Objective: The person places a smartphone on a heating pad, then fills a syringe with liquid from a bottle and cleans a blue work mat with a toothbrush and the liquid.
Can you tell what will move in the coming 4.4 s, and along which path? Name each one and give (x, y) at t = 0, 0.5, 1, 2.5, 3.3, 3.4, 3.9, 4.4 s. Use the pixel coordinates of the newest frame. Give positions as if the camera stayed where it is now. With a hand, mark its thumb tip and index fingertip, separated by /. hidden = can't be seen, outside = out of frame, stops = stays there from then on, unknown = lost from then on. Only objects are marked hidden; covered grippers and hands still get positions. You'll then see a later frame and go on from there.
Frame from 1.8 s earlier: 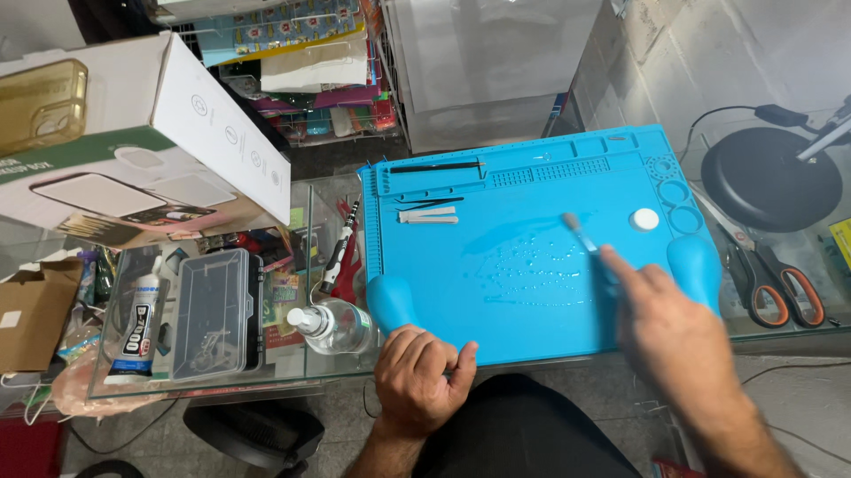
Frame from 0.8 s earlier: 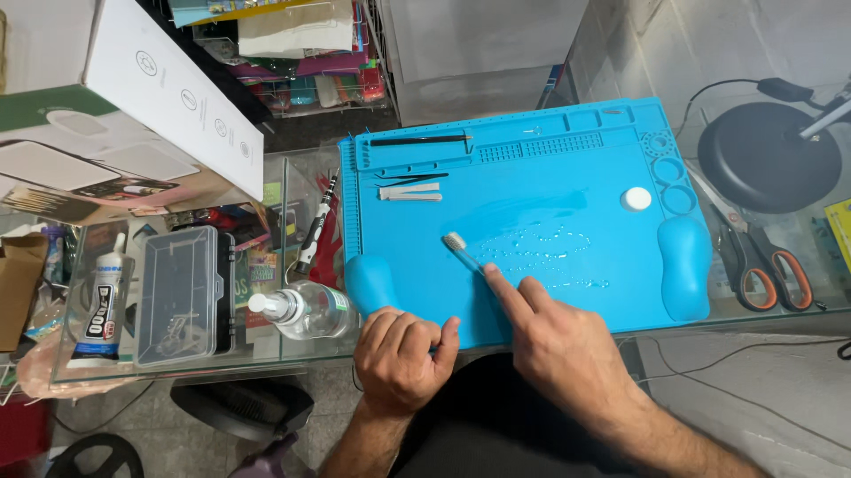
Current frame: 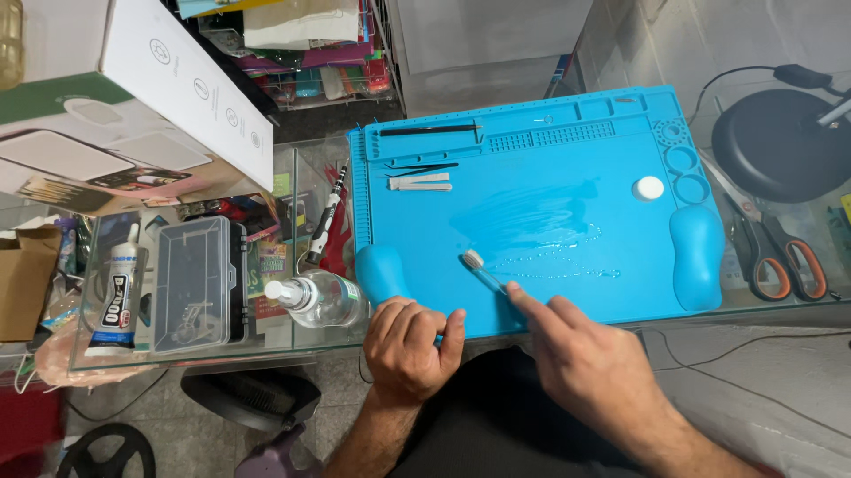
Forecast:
clear blue toothbrush: (496, 281) (524, 300) (567, 302) (489, 333) (489, 330) (556, 293) (616, 285) (547, 287)
left hand: (461, 311)/(440, 334) (463, 320)/(440, 337) (453, 330)/(431, 352) (458, 356)/(434, 357) (463, 361)/(433, 361) (460, 360)/(432, 365) (451, 305)/(413, 347) (444, 315)/(419, 347)
right hand: (539, 333)/(512, 284) (567, 352)/(543, 305) (621, 375)/(589, 308) (544, 376)/(508, 335) (544, 379)/(508, 333) (613, 361)/(577, 297) (666, 356)/(634, 290) (585, 349)/(563, 293)

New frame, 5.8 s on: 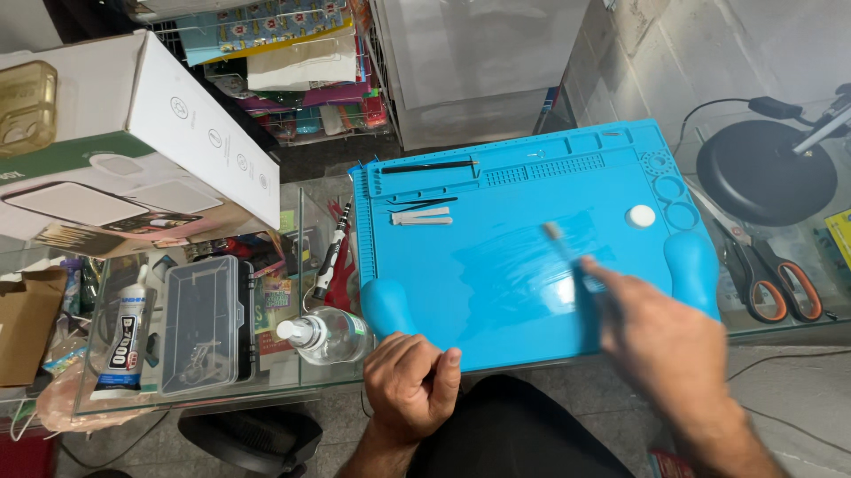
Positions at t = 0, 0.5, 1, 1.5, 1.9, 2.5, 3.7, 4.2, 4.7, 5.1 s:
clear blue toothbrush: (572, 259) (543, 272) (507, 280) (554, 279) (484, 305) (556, 298) (496, 334) (578, 293) (497, 323) (495, 330)
left hand: (452, 351)/(429, 381) (457, 350)/(434, 381) (454, 358)/(431, 387) (453, 365)/(429, 391) (455, 370)/(431, 394) (456, 364)/(423, 394) (455, 377)/(418, 400) (451, 385)/(419, 406) (454, 378)/(424, 400) (457, 376)/(425, 400)
right hand: (601, 304)/(587, 261) (566, 313)/(544, 273) (539, 327)/(516, 289) (574, 333)/(563, 288) (507, 361)/(496, 315) (573, 358)/(562, 307) (526, 393)/(513, 341) (608, 342)/(594, 297) (538, 331)/(511, 319) (537, 334)/(508, 321)

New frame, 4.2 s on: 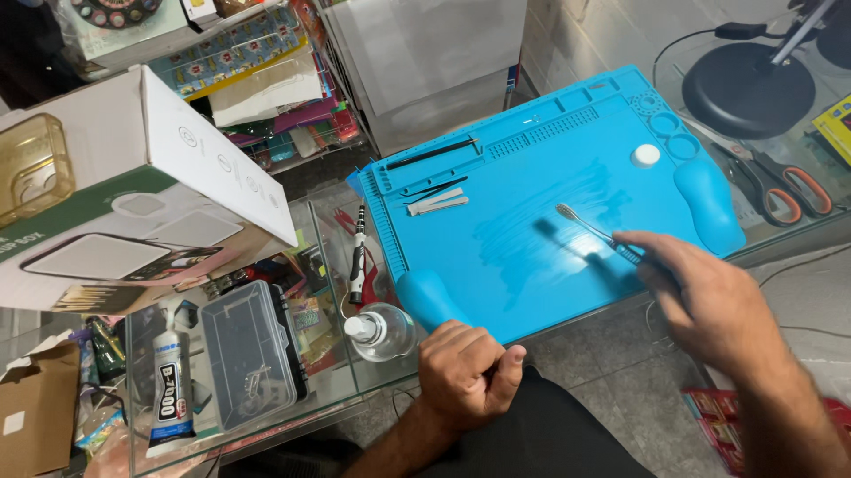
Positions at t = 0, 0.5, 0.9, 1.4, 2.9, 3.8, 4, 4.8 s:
clear blue toothbrush: (605, 238) (535, 286) (534, 293) (539, 204) (636, 267) (546, 317) (638, 281) (610, 321)
right hand: (646, 276)/(621, 238) (576, 282)/(546, 279) (577, 286)/(544, 282) (586, 212)/(552, 195) (689, 320)/(653, 266) (583, 352)/(561, 314) (689, 326)/(655, 279) (656, 370)/(625, 326)

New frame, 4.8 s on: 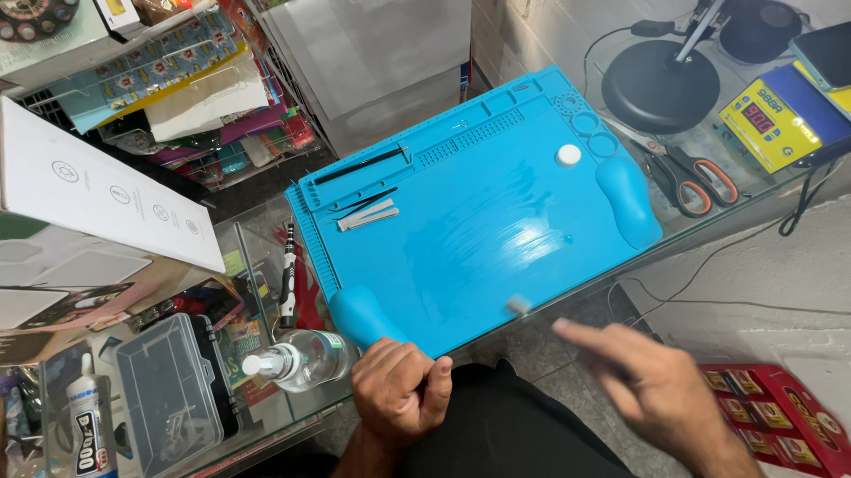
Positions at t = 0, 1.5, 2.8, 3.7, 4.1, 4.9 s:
clear blue toothbrush: (548, 323) (465, 248) (499, 227) (536, 228) (517, 254) (468, 304)
left hand: (443, 358)/(419, 394) (455, 363)/(452, 371) (459, 369)/(457, 376) stops
right hand: (593, 367)/(561, 327) (492, 275)/(480, 246) (523, 254)/(512, 228) (545, 261)/(548, 229) (531, 294)/(528, 256) (507, 339)/(485, 304)

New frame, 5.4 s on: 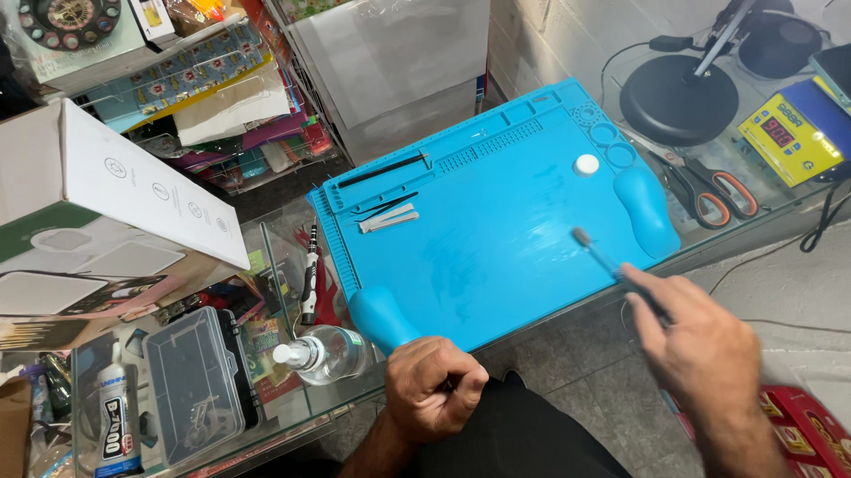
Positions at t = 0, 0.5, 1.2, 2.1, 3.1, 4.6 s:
clear blue toothbrush: (608, 266) (543, 281) (564, 262) (500, 298) (493, 233) (509, 293)
left hand: (481, 371)/(479, 380) (485, 370)/(482, 377) (484, 371)/(482, 380) (487, 375)/(480, 382) (493, 374)/(485, 382) (500, 377)/(491, 383)
right hand: (630, 301)/(624, 267) (578, 331)/(557, 287) (584, 299)/(575, 262) (532, 333)/(514, 298) (532, 239)/(507, 225) (562, 286)/(518, 283)

